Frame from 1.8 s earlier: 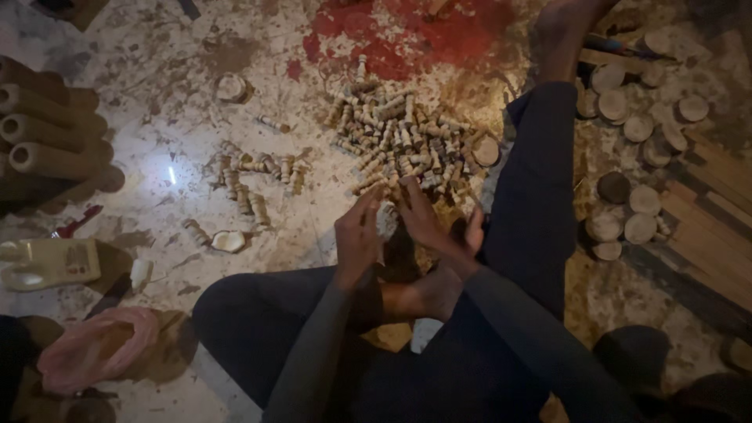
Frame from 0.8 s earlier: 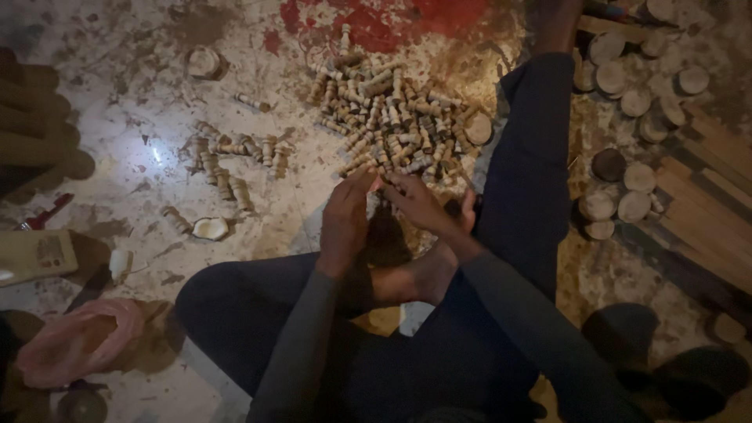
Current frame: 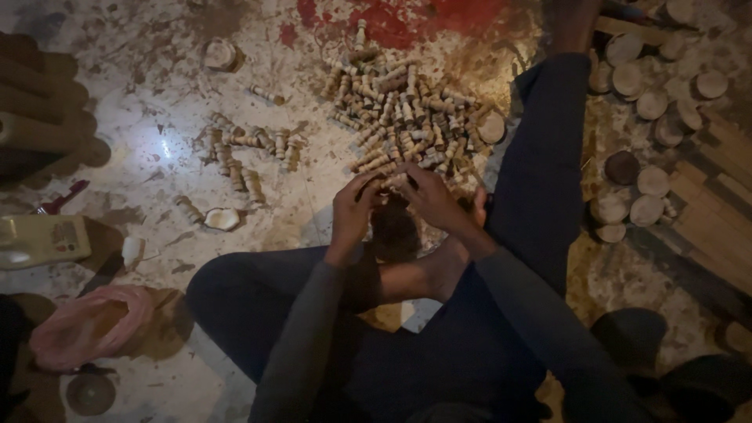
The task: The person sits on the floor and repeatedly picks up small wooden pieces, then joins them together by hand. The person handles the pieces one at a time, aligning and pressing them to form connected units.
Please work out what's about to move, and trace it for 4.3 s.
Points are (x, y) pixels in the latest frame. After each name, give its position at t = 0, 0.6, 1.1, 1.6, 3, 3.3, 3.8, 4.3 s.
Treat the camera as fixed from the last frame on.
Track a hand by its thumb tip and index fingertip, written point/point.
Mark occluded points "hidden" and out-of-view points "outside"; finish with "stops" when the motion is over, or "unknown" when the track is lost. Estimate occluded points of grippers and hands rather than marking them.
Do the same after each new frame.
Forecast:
right hand: (395, 183)/(393, 174) (398, 178)/(392, 171) (398, 181)/(392, 180) (401, 174)/(397, 176) (404, 178)/(402, 157) (401, 183)/(398, 168) (402, 176)/(395, 174) (405, 175)/(398, 166)

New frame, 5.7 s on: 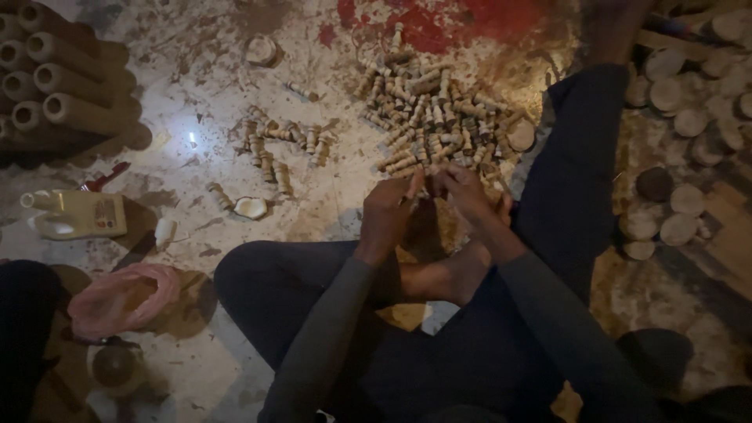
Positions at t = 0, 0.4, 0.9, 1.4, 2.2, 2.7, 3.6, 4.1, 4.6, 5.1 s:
small turned wooden spindle: (430, 172) (436, 168) (417, 175) (421, 177) (422, 183) (424, 178) (413, 176) (418, 180) stops
dark red sandpaper piece: (412, 190) (414, 186) (388, 188) (400, 189) (414, 190) (412, 190) (401, 185) (399, 187) stops
left hand: (409, 198)/(408, 183) (414, 187)/(415, 178) (400, 181)/(404, 163) (413, 188)/(413, 168) (405, 190)/(415, 166) (406, 185)/(409, 175) (399, 192)/(403, 169) (397, 189)/(406, 166) (411, 180)/(416, 166) (406, 177)/(409, 167)
right hand: (434, 166)/(431, 180) (435, 167)/(431, 161) (418, 188)/(419, 174) (422, 190)/(420, 176) (425, 180)/(418, 189) (422, 170)/(414, 154) (422, 183)/(423, 167) (415, 181)/(417, 166) (418, 178)/(412, 177) (422, 193)/(417, 174)

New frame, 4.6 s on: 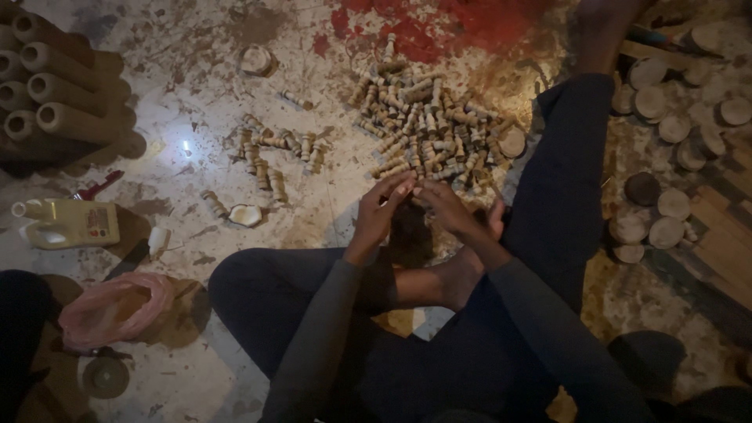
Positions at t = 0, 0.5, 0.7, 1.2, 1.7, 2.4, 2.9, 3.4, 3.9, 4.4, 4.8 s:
left hand: (405, 186)/(410, 173) (400, 184)/(403, 174) (398, 184)/(403, 176) (395, 183)/(398, 176) (395, 183)/(400, 176) (393, 183)/(397, 174) (397, 181)/(401, 181) (393, 181)/(399, 181) (393, 181)/(399, 178) stops
right hand: (412, 184)/(406, 184) (416, 200)/(411, 181) (415, 201)/(413, 192) (410, 198)/(410, 183) (407, 197)/(404, 185) (408, 194)/(407, 184) (411, 200)/(407, 194) (412, 194)/(407, 189) (411, 189)/(407, 203) (411, 189)/(403, 192) (408, 190)/(403, 198)

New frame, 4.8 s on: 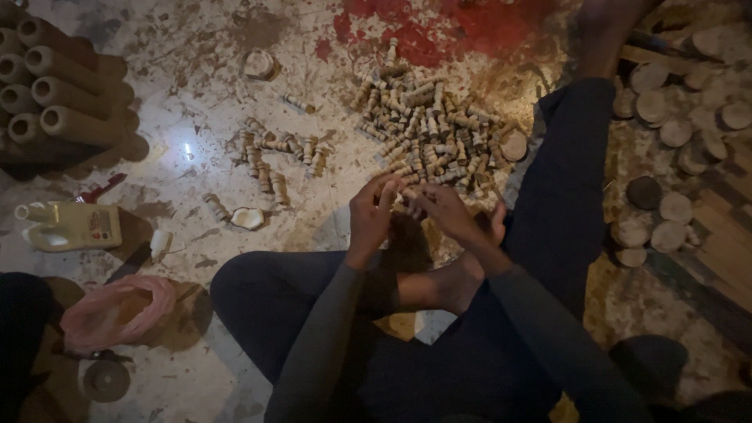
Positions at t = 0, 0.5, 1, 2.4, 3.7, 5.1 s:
left hand: (391, 183)/(395, 180) (396, 186)/(400, 183) (368, 176)/(382, 174) (393, 187)/(402, 185) (397, 188)/(408, 185) (390, 188)/(394, 205)
right hand: (409, 193)/(405, 201) (409, 198)/(409, 186) (417, 196)/(419, 179) (414, 200)/(415, 184) (416, 200)/(417, 192) (413, 208)/(415, 196)

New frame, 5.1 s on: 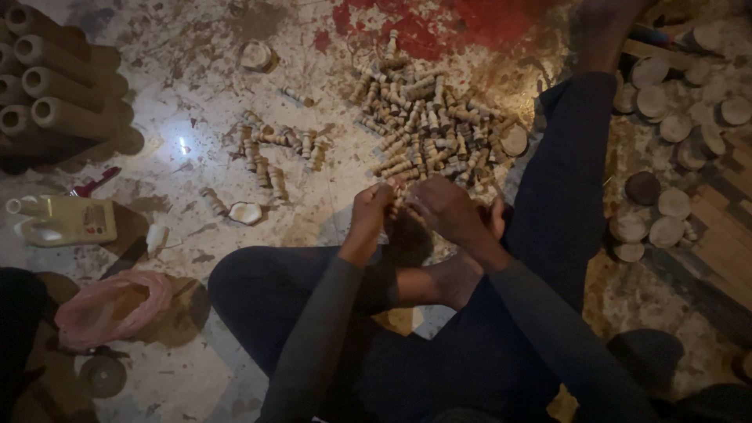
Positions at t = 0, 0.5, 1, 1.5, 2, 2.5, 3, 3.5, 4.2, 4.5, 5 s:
small turned wooden spindle: (405, 196) (415, 190) (407, 188) (403, 192) (420, 188) (411, 191) (406, 192) (407, 194) (406, 193) (408, 188) (414, 184)
left hand: (389, 183)/(394, 200) (381, 175)/(398, 178) (387, 178)/(400, 175) (386, 177)/(397, 176) (401, 186)/(404, 175) (396, 179)/(402, 181) (394, 180)/(401, 178) (399, 181)/(400, 178) (386, 177)/(396, 180) (385, 174)/(400, 177) (388, 176)/(401, 174)
right hand: (412, 203)/(415, 191) (410, 194)/(417, 181) (412, 191)/(410, 181) (408, 196)/(410, 184) (416, 183)/(420, 206) (414, 194)/(409, 187) (409, 201)/(409, 188) (407, 204)/(411, 190) (406, 199)/(408, 184) (409, 197)/(410, 181) (413, 193)/(415, 177)

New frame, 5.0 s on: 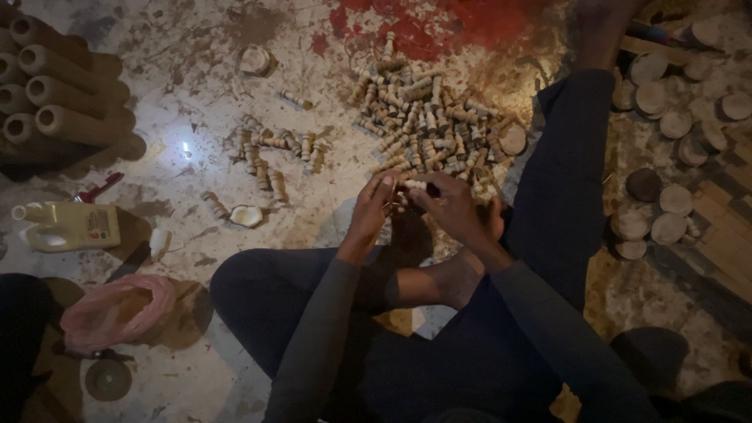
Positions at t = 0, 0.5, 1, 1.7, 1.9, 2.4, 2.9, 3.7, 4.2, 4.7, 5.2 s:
left hand: (388, 177)/(401, 175) (397, 181)/(404, 178) (396, 184)/(404, 181) (400, 185)/(403, 178) (401, 184)/(410, 182) (402, 186)/(407, 180) (397, 182)/(405, 178) (397, 183)/(399, 176) (372, 170)/(385, 172) (398, 184)/(402, 178) (381, 172)/(392, 176)

